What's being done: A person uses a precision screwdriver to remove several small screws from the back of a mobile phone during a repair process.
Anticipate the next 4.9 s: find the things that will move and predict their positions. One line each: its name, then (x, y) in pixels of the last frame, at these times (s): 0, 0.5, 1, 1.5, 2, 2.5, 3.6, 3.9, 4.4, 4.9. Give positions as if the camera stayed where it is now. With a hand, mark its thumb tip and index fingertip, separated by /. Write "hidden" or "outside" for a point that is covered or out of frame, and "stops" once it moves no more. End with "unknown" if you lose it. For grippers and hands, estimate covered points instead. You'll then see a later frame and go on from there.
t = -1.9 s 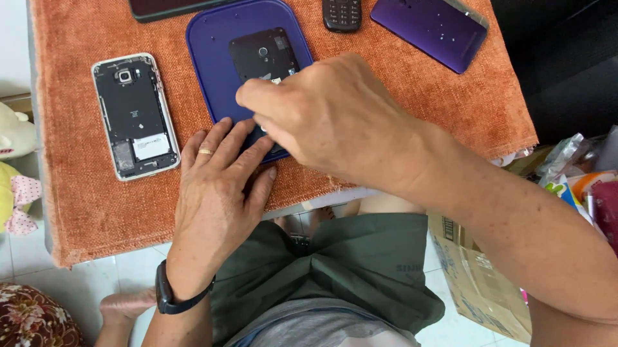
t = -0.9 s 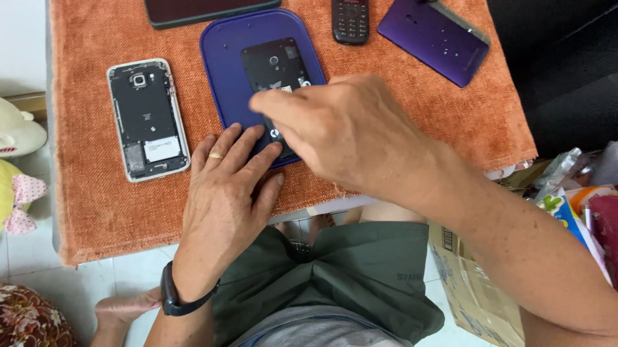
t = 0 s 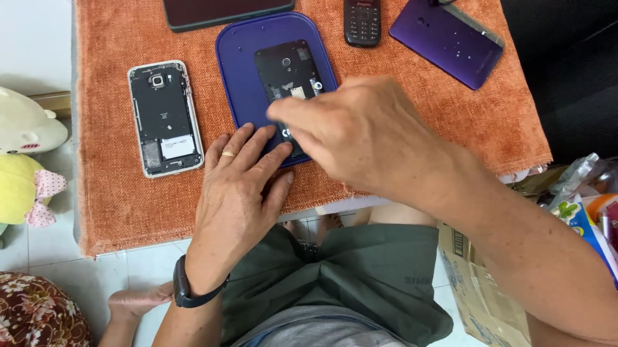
right hand: (289, 114)/(278, 118) (305, 108)/(272, 105) (292, 125)/(262, 113) (309, 116)/(265, 102) (291, 110)/(283, 116) (315, 111)/(266, 99) (317, 115)/(261, 85) (315, 111)/(262, 74) (296, 109)/(283, 96) (301, 114)/(263, 97)

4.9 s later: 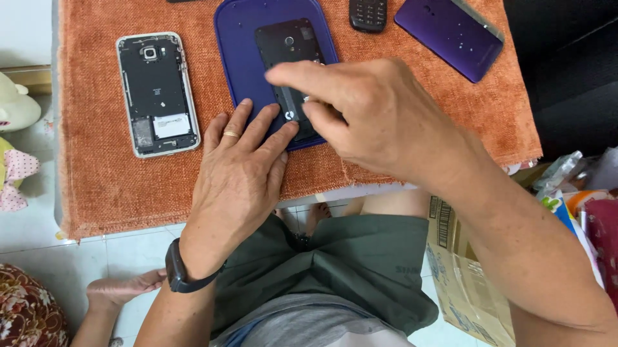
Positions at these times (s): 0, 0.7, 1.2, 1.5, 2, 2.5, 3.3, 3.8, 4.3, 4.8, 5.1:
right hand: (310, 94)/(272, 73) (312, 98)/(260, 79) (310, 86)/(296, 65) (305, 85)/(299, 73) (316, 93)/(274, 60) (308, 82)/(277, 73) (318, 79)/(299, 64) (322, 88)/(292, 82) (321, 88)/(286, 68) (314, 108)/(271, 91) (321, 110)/(269, 87)

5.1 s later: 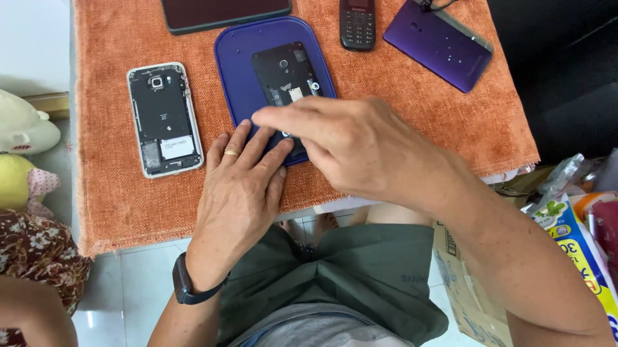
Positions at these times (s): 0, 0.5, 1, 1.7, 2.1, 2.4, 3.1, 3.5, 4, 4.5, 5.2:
right hand: (309, 130)/(258, 112) (299, 115)/(288, 107) (306, 116)/(271, 92) (301, 121)/(263, 101) (298, 111)/(271, 107) (302, 112)/(266, 100) (315, 105)/(275, 84) (304, 114)/(272, 79) (304, 107)/(277, 86) (316, 116)/(274, 85) (320, 114)/(276, 81)

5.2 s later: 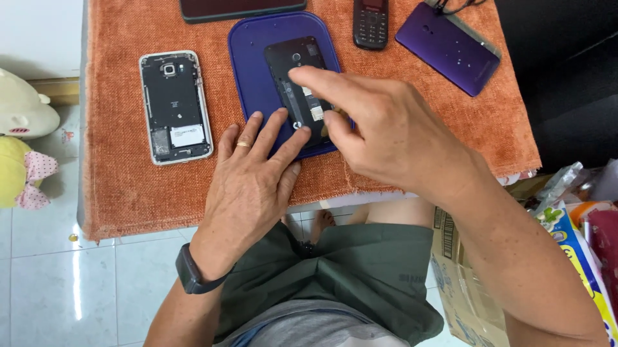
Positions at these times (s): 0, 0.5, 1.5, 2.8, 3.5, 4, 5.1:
left hand: (296, 162)/(306, 130) (293, 161)/(307, 137) (295, 164)/(304, 140) (290, 159)/(289, 152) (305, 162)/(309, 131) (308, 158)/(308, 130) (306, 157)/(306, 128)
right hand: (335, 108)/(294, 72) (325, 102)/(311, 88) (327, 101)/(301, 82) (324, 99)/(307, 79) (316, 96)/(319, 100) (329, 113)/(303, 93) (322, 96)/(324, 106)

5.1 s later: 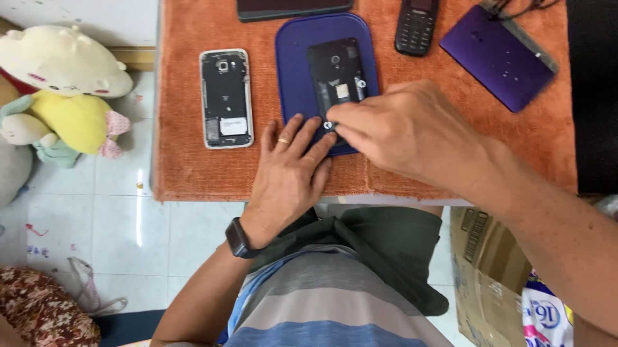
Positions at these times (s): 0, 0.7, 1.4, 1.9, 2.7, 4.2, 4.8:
right hand: (345, 114)/(345, 123) (347, 114)/(322, 101) (347, 126)/(307, 105) (344, 110)/(337, 113) (349, 109)/(321, 99) (355, 114)/(315, 90) (347, 109)/(336, 109)

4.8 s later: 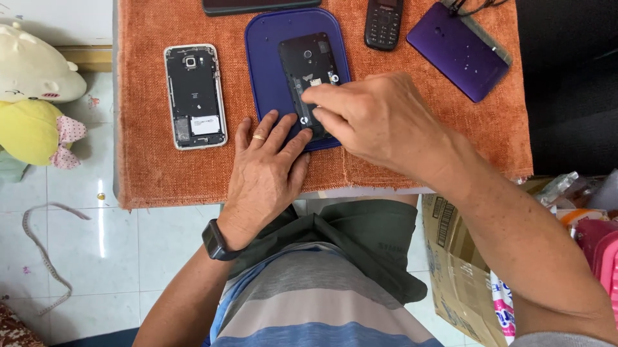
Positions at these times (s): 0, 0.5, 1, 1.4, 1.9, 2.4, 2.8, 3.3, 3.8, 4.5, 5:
right hand: (325, 102)/(313, 103) (334, 109)/(298, 92) (323, 113)/(302, 108) (324, 102)/(313, 98) (331, 103)/(296, 82) (327, 109)/(299, 93) (328, 103)/(313, 94) (333, 107)/(298, 88) (324, 104)/(314, 92) (333, 102)/(313, 93) (339, 108)/(311, 92)

